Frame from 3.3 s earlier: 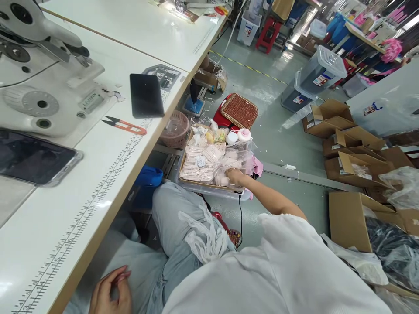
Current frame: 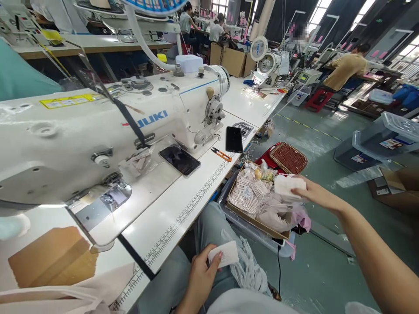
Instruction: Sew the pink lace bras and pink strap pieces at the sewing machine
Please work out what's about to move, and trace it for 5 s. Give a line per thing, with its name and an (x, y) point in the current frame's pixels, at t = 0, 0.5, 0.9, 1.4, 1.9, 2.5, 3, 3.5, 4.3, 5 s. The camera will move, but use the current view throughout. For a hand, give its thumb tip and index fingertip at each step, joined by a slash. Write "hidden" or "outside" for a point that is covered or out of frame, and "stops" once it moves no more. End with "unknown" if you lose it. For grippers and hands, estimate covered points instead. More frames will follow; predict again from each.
stack of pink strap pieces: (289, 187) (214, 153) (212, 151) (211, 151) (211, 150) (211, 150) (211, 150) (211, 150) (219, 145) (216, 147)
small bundle of pink strap pieces: (223, 255) (216, 260) (218, 259) (219, 258) (219, 258) (207, 240) (172, 224) (177, 200) hidden hidden
pink rectangular strap piece: hidden hidden hidden hidden (188, 167) (188, 167) (195, 188) (215, 165) hidden hidden
left hand: (222, 251)/(221, 257) (214, 257)/(216, 263) (215, 255)/(217, 261) (216, 254)/(218, 260) (216, 254)/(218, 259) (203, 239)/(205, 244) (172, 213)/(179, 219) (187, 189)/(186, 192) (211, 144)/(206, 144) (223, 163)/(208, 152)
right hand: (290, 189)/(286, 183) (218, 154)/(213, 148) (215, 148)/(208, 140) (211, 144)/(210, 139) (231, 148)/(241, 137) (223, 164)/(219, 163) (196, 184)/(187, 186) (213, 165)/(208, 160) (228, 136)/(222, 141) (221, 137)/(221, 133)

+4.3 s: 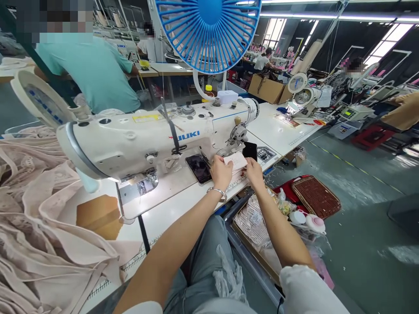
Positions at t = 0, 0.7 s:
left hand: (229, 162)/(224, 161) (236, 182)/(225, 168)

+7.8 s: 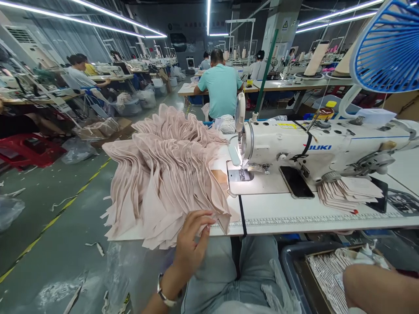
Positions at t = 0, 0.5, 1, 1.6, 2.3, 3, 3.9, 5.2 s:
pink lace bra: (204, 179) (203, 181) (207, 176) (204, 174) (195, 168) (194, 167) (196, 166) (198, 164)
left hand: (207, 224)/(215, 224) (214, 212)/(215, 212) (226, 203)/(224, 209) (235, 175)/(235, 175) (240, 167)/(232, 171) (230, 160)/(231, 159) (229, 187)/(233, 187) unknown

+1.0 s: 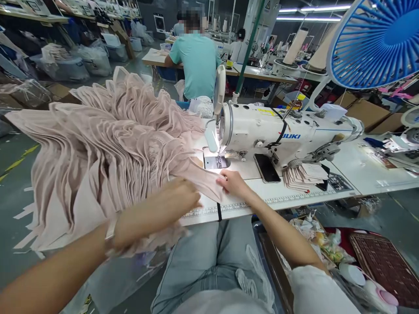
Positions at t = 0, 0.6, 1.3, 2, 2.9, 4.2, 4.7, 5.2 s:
pink lace bra: (180, 164) (177, 161) (166, 155) (165, 154) (166, 152) (170, 150) (170, 150) (175, 150)
pink rectangular strap piece: hidden hidden hidden hidden hidden (255, 178) (231, 181) (228, 174)
left hand: (202, 192)/(199, 199) (212, 163)/(212, 162) (217, 155)/(208, 159) (207, 147)/(208, 146) (205, 175)/(210, 175) unknown
right hand: (218, 181)/(219, 182) (211, 182)/(213, 184) (209, 183)/(211, 186) (210, 180)/(211, 183) (236, 181)/(238, 183) (270, 174)/(265, 177) (237, 180)/(237, 176) (244, 177)/(243, 176)

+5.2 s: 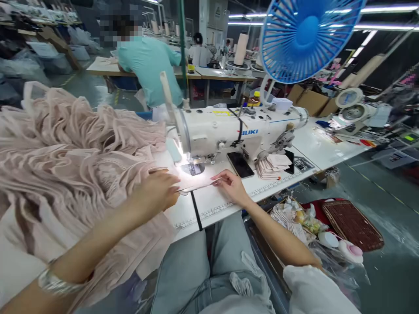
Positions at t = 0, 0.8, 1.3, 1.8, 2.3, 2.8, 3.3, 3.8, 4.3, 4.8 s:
pink lace bra: (134, 168) (125, 173) (133, 174) stops
left hand: (176, 187)/(182, 181) (192, 190)/(195, 190) (188, 184)/(193, 185) (190, 184)/(198, 180) (188, 188)/(197, 180) (187, 184)/(194, 181) (194, 188)/(201, 182) unknown
right hand: (217, 180)/(217, 179) (215, 174)/(211, 173) (201, 175)/(202, 178) (201, 174)/(202, 178) (200, 173)/(203, 178) (199, 180)/(195, 178) (208, 175)/(197, 174) (212, 176)/(196, 173) stops

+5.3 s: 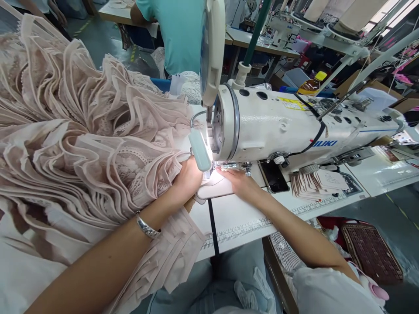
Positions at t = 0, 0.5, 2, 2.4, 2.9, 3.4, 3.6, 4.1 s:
left hand: (205, 163)/(205, 168) (204, 163)/(204, 169) (204, 161)/(202, 166) (206, 171)/(208, 170) (207, 190)/(216, 182) (209, 188)/(218, 180) (209, 188)/(217, 179) (202, 185)/(208, 187)

